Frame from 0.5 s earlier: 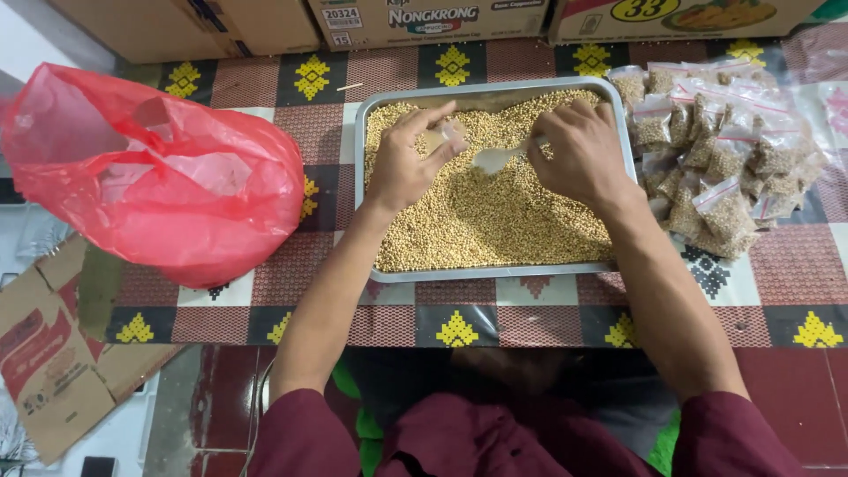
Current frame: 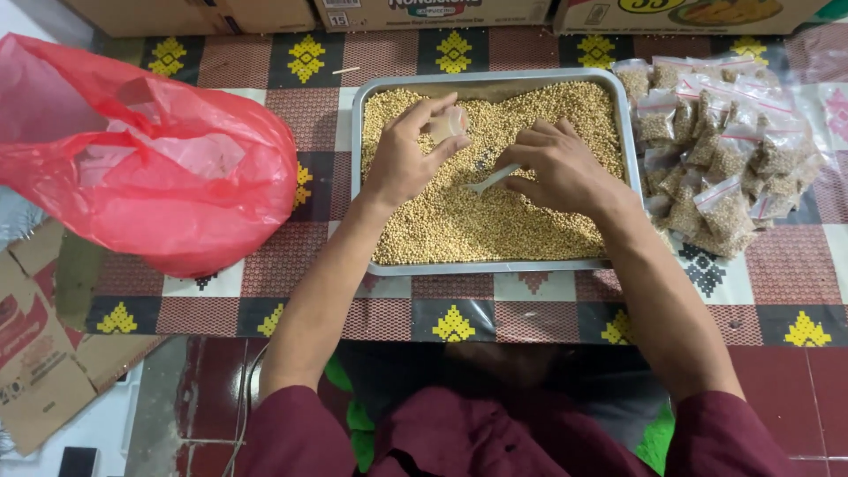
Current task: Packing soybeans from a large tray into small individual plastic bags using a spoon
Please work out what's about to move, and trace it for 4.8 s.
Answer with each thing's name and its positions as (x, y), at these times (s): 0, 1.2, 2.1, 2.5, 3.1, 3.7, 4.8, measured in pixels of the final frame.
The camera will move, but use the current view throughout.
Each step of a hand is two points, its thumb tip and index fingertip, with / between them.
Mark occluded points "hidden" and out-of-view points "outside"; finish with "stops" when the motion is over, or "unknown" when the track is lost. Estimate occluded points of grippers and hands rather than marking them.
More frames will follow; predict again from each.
white plastic spoon: (498, 176) (525, 130) (514, 133) (512, 134) (506, 133) (525, 130) (502, 181)
small clear zip bag: (447, 125) (453, 148) (456, 151) (455, 152) (455, 148) (445, 127) (439, 111)
left hand: (468, 142)/(457, 106) (465, 165)/(463, 130) (467, 170)/(464, 139) (466, 165)/(460, 142) (472, 166)/(459, 137) (446, 122)/(459, 105) (451, 128)/(443, 83)
right hand: (502, 190)/(500, 173) (530, 139)/(545, 124) (522, 148)/(527, 127) (526, 148)/(528, 125) (527, 138)/(526, 125) (548, 140)/(557, 123) (524, 193)/(523, 170)

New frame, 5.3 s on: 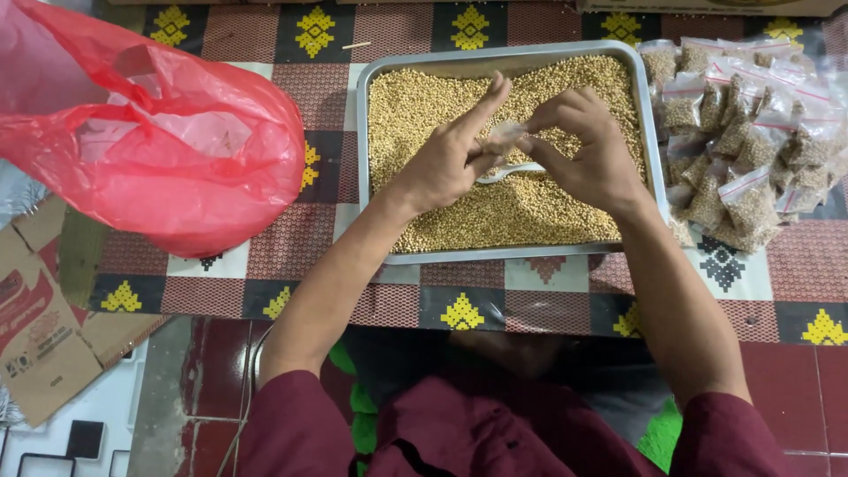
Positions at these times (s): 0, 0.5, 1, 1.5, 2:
small clear zip bag: (504, 138) (523, 120) (512, 131) (508, 133) (508, 137)
left hand: (504, 151)/(508, 78) (496, 147)/(506, 98) (502, 160)/(510, 142) (507, 147)/(511, 137) (505, 143)/(505, 147)
right hand: (522, 148)/(529, 131) (541, 121)/(548, 128) (533, 128)/(541, 131) (526, 138)/(533, 133) (513, 145)/(523, 142)

